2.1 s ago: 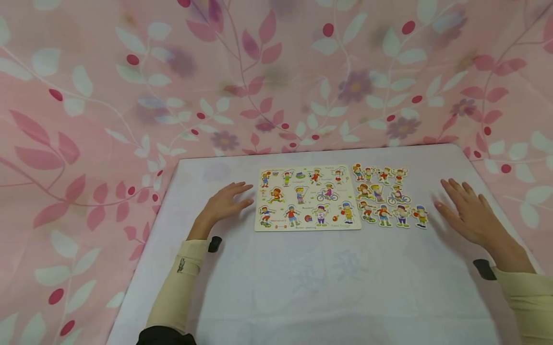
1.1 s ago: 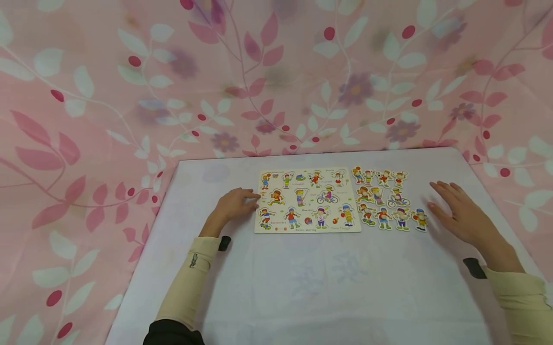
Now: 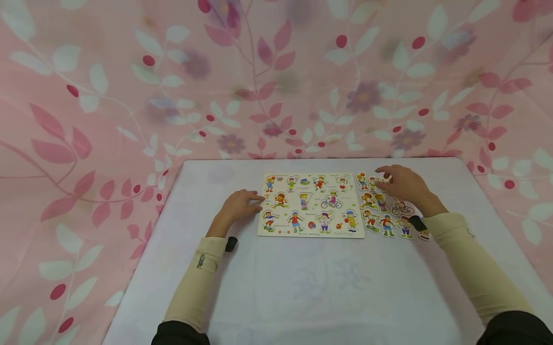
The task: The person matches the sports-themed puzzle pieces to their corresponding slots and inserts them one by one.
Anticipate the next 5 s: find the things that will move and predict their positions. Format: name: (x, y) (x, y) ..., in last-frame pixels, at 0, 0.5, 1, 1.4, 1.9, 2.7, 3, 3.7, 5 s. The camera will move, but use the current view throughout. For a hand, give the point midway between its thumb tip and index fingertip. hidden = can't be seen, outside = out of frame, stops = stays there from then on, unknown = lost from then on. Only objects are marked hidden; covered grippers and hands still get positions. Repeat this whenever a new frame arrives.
basketball player puzzle piece: (363, 181) (362, 180) (362, 179) (349, 177) (312, 177) (273, 180) (269, 181) stops
right hand: (376, 180) (362, 182) (361, 182) (350, 178) (311, 180) (273, 183) (269, 184) (267, 184) (310, 180)

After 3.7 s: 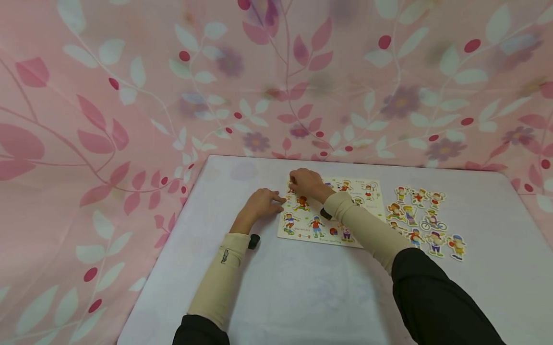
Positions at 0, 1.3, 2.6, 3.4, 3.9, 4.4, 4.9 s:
green-shirted child puzzle piece: (402, 194) (402, 194) (404, 193) (403, 191) (389, 188) (364, 186) (340, 186)
right hand: (290, 185) (336, 185) (401, 191) (402, 194) (386, 190) (360, 190) (337, 189)

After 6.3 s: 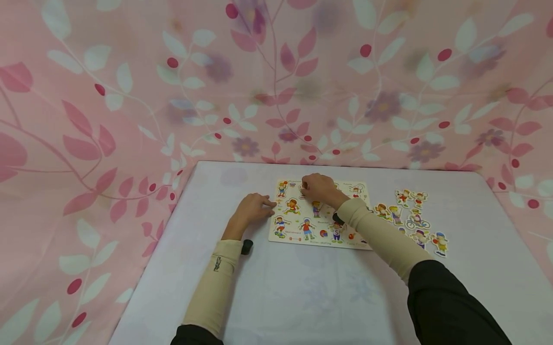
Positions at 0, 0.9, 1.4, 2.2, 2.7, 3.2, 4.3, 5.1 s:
red-shirted soccer player puzzle piece: (404, 197) (404, 197) (404, 197) hidden hidden (404, 196) (402, 194) (375, 190)
right hand: (302, 191) (315, 186) (334, 188) (371, 191) (393, 193) (405, 196) (405, 195) (374, 190)

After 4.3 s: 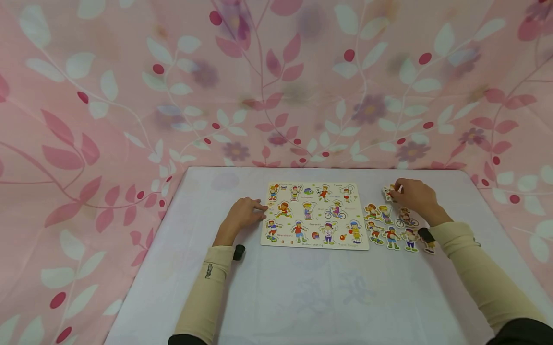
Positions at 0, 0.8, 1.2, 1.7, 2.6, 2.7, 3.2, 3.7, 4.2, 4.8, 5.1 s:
red-shirted soccer player puzzle piece: (390, 194) (364, 191) (348, 190) (330, 190) (323, 193) stops
right hand: (393, 195) (363, 191) (349, 190) (332, 190) (324, 191) (324, 192) (324, 192) (337, 192) (359, 194) (384, 197) (395, 196)

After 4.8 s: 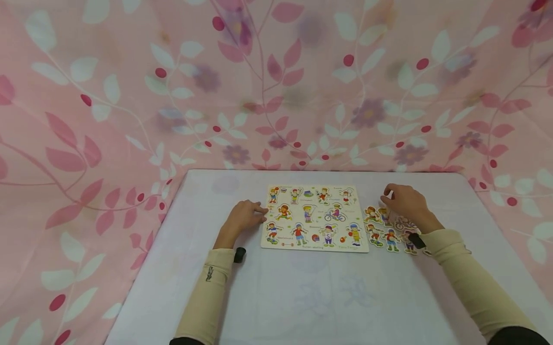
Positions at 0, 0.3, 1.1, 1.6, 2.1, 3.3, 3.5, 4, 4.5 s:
racket player puzzle piece: hidden hidden (406, 200) (404, 198) (397, 195) (356, 192) (351, 192) (346, 193) (346, 195)
right hand: (383, 199) (394, 198) (408, 202) (408, 200) (398, 197) (358, 193) (353, 194) (347, 196) (346, 198)

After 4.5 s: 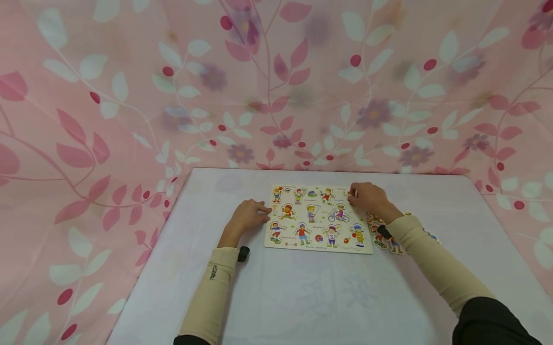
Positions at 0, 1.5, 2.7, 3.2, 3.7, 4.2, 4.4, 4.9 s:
running child puzzle piece: hidden hidden (375, 214) (375, 211) (365, 211) (343, 212) (333, 212) (311, 213)
right hand: (350, 198) (372, 212) (376, 219) (378, 215) (367, 214) (343, 215) (333, 215) (311, 218)

